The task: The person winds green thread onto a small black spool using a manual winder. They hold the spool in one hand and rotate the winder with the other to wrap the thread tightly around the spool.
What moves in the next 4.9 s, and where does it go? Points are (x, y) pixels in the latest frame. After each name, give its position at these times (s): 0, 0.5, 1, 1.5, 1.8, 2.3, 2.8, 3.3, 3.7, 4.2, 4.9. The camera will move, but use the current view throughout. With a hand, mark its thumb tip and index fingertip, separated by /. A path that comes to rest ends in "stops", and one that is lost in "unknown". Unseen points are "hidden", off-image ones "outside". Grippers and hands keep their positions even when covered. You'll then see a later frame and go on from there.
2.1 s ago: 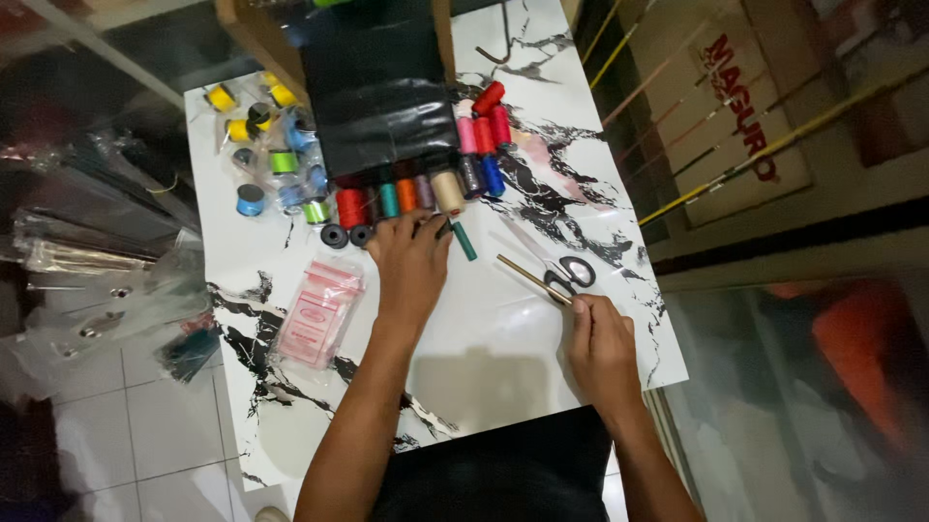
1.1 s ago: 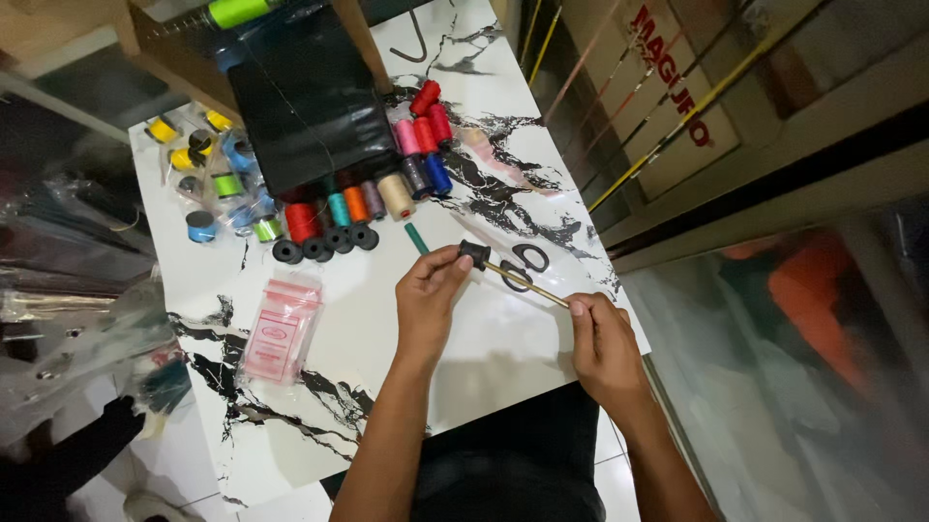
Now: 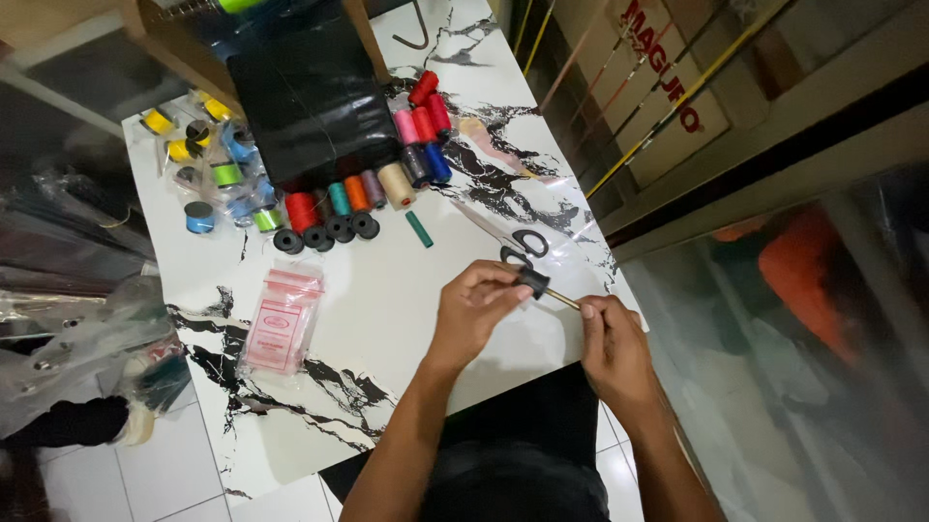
small black spool: (531, 283) (542, 283) (540, 290) (553, 292) (539, 295) (521, 296) (398, 292) (365, 308) (363, 307) (366, 309) (372, 306)
thin brass winding rod: (552, 293) (527, 278) (492, 276) (499, 276) (497, 287) (481, 305) (365, 308) (329, 328) (329, 325) (330, 326) (338, 330)
left hand: (528, 292)/(512, 279) (536, 291)/(503, 250) (535, 303)/(515, 269) (483, 288)/(438, 245) (491, 297)/(492, 266) (509, 315)/(510, 305) (395, 315)/(390, 306) (367, 320)/(354, 305) (362, 319)/(351, 304) (367, 321)/(353, 306) (374, 318)/(361, 306)
right hand: (588, 306)/(577, 309) (603, 308)/(598, 284) (564, 300)/(557, 288) (560, 300)/(569, 295) (546, 298)/(555, 302) (533, 299)/(538, 298) (505, 296)/(499, 299) (391, 277)/(383, 263) (358, 259)/(364, 256) (376, 278)/(381, 278) (421, 325)/(413, 331)

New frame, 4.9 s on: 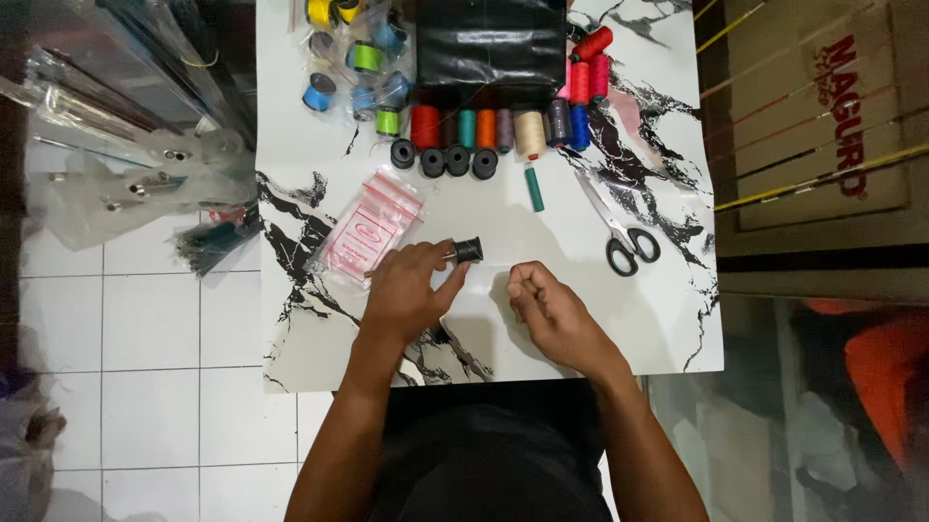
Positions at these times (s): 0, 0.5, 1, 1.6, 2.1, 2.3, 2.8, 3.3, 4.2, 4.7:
small black spool: (467, 251) (461, 268) (440, 270) (410, 292) (436, 287) (453, 280) (494, 293) (493, 292) stops
thin brass winding rod: (425, 262) (433, 285) (412, 291) (383, 314) (407, 306) (422, 300) (460, 300) (461, 298) (461, 295) (463, 290)
left hand: (467, 264)/(454, 247) (456, 286)/(451, 258) (438, 287)/(429, 264) (411, 304)/(407, 293) (438, 306)/(427, 286) (447, 290)/(453, 283) (491, 310)/(482, 280) (491, 309)/(482, 279) (486, 313)/(482, 274) (489, 309)/(481, 269)
right hand: (519, 289)/(509, 292) (471, 287)/(470, 287) (465, 286)/(448, 285) (397, 214)/(396, 194) (466, 198)/(467, 180) (501, 216)/(501, 205) (498, 255)/(492, 254) (517, 247)/(511, 230) (486, 265)/(486, 232) (484, 248)/(490, 218)

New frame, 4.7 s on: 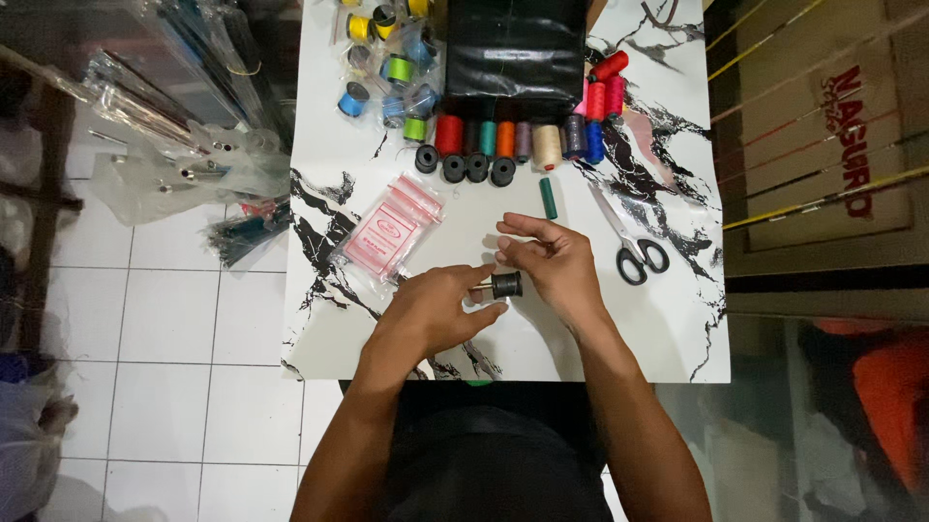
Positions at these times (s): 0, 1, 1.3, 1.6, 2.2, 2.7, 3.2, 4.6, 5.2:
small black spool: (507, 284) (510, 281) (513, 282) (510, 286) (507, 276) (507, 269) (510, 278) (519, 279) (504, 255)
thin brass winding rod: (478, 287) (481, 284) (484, 285) (481, 287) (478, 279) (479, 274) (482, 280) (488, 281) (479, 264)
left hand: (501, 305)/(495, 269) (514, 293)/(498, 276) (515, 299)/(503, 281) (511, 302)/(501, 277) (511, 296)/(497, 269) (506, 284)/(496, 259) (511, 292)/(500, 270) (513, 298)/(501, 286) (502, 296)/(488, 262)
right hand: (499, 249)/(506, 222) (546, 240)/(537, 222) (531, 278)/(508, 255) (532, 277)/(519, 264) (521, 296)/(519, 259) (510, 293)/(519, 255) (545, 277)/(528, 247) (512, 281)/(492, 261) (540, 244)/(521, 231)

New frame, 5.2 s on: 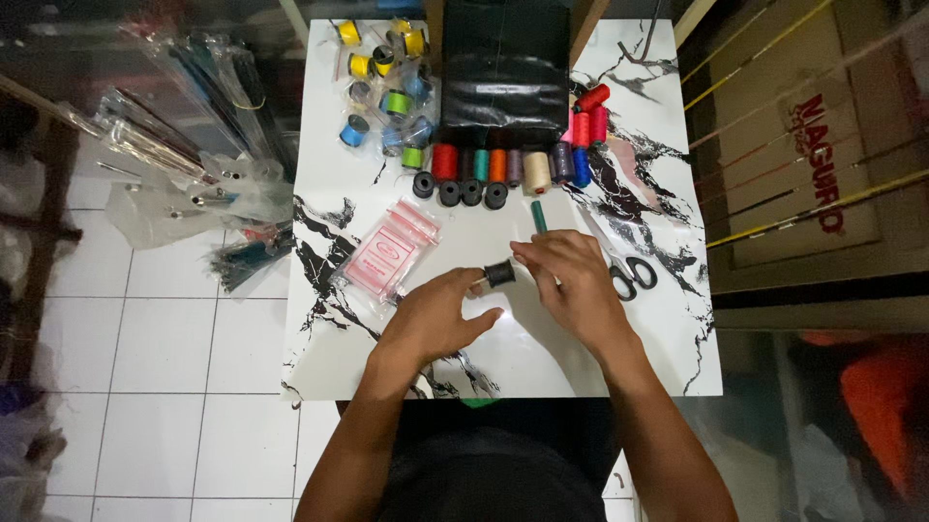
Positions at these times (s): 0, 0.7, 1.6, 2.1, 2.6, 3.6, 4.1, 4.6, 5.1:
small black spool: (499, 273) (502, 277) (479, 259) (487, 274) (500, 294) (471, 241) (496, 269) (493, 275) (469, 249)
thin brass winding rod: (476, 281) (476, 281) (457, 265) (464, 277) (471, 296) (449, 247) (473, 273) (472, 278) (450, 255)
left hand: (498, 312)/(485, 280) (504, 295)/(486, 284) (476, 280)/(465, 275) (479, 291)/(469, 286) (494, 316)/(492, 304) (469, 263)/(457, 250) (489, 289)/(483, 275) (487, 291)/(476, 279) (465, 268)/(457, 265)
right hand: (533, 262)/(515, 249) (515, 256)/(501, 245) (498, 298)/(482, 296) (495, 260)/(488, 266) (496, 268)/(487, 272) (490, 283)/(475, 278) (499, 250)/(483, 245) (494, 261)/(500, 264) (498, 281)/(491, 281)

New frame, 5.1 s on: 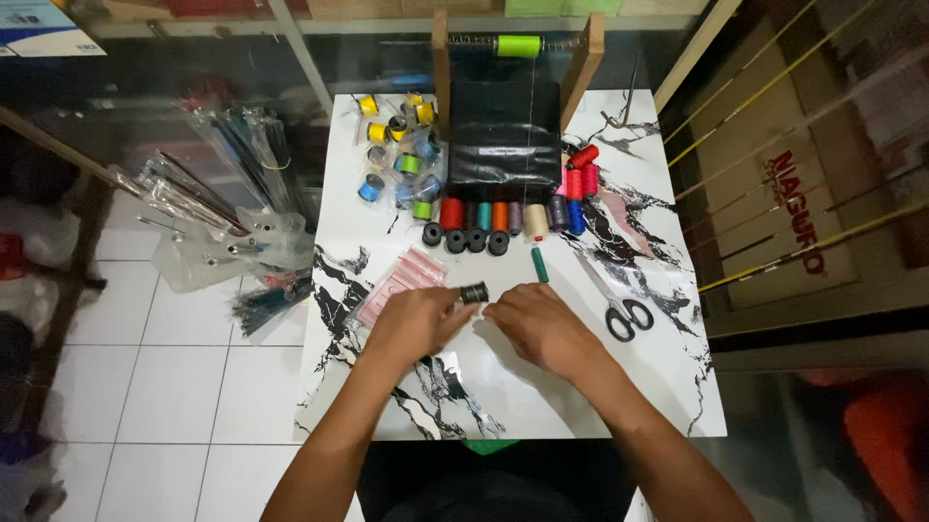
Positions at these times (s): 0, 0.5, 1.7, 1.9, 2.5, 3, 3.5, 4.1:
small black spool: (473, 293) (487, 313) (500, 332) (482, 313) (496, 325) (490, 313) (496, 325) (501, 332)
thin brass winding rod: (456, 299) (458, 323) (479, 337) (464, 318) (477, 329) (465, 323) (477, 331) (480, 337)
left hand: (470, 311)/(462, 309) (483, 335)/(486, 318) (492, 351)/(484, 339) (477, 332)/(469, 316) (484, 346)/(480, 332) (487, 334)/(490, 324) (482, 342)/(482, 331) (482, 344)/(487, 337)
right hand: (501, 323)/(495, 323) (506, 333)/(507, 340) (507, 317)/(497, 317) (498, 357)/(490, 360) (513, 318)/(499, 321) (506, 330)/(500, 337) (507, 325)/(507, 328) (508, 307)/(498, 312)

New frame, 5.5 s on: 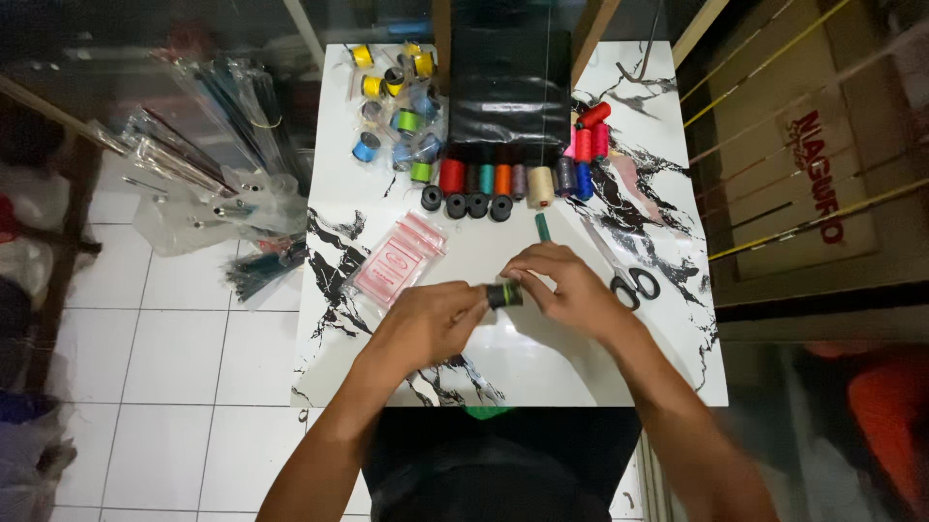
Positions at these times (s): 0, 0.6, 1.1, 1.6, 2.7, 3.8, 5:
small black spool: (504, 294) (508, 317) (504, 333) (490, 335) (490, 322) (471, 304) (484, 313)
thin brass winding rod: (479, 300) (482, 320) (478, 336) (468, 337) (463, 329) (444, 317) (461, 321)
left hand: (485, 306)/(481, 317) (491, 319)/(477, 333) (477, 345)/(484, 351) (467, 344)/(465, 359) (467, 337)/(481, 335) (453, 320)/(468, 312) (471, 325)/(470, 331)
right hand: (514, 273)/(501, 275) (515, 279)/(503, 279) (512, 307)/(500, 307) (524, 332)/(499, 338) (496, 312)/(505, 324) (490, 330)/(491, 336) (502, 317)/(503, 318)

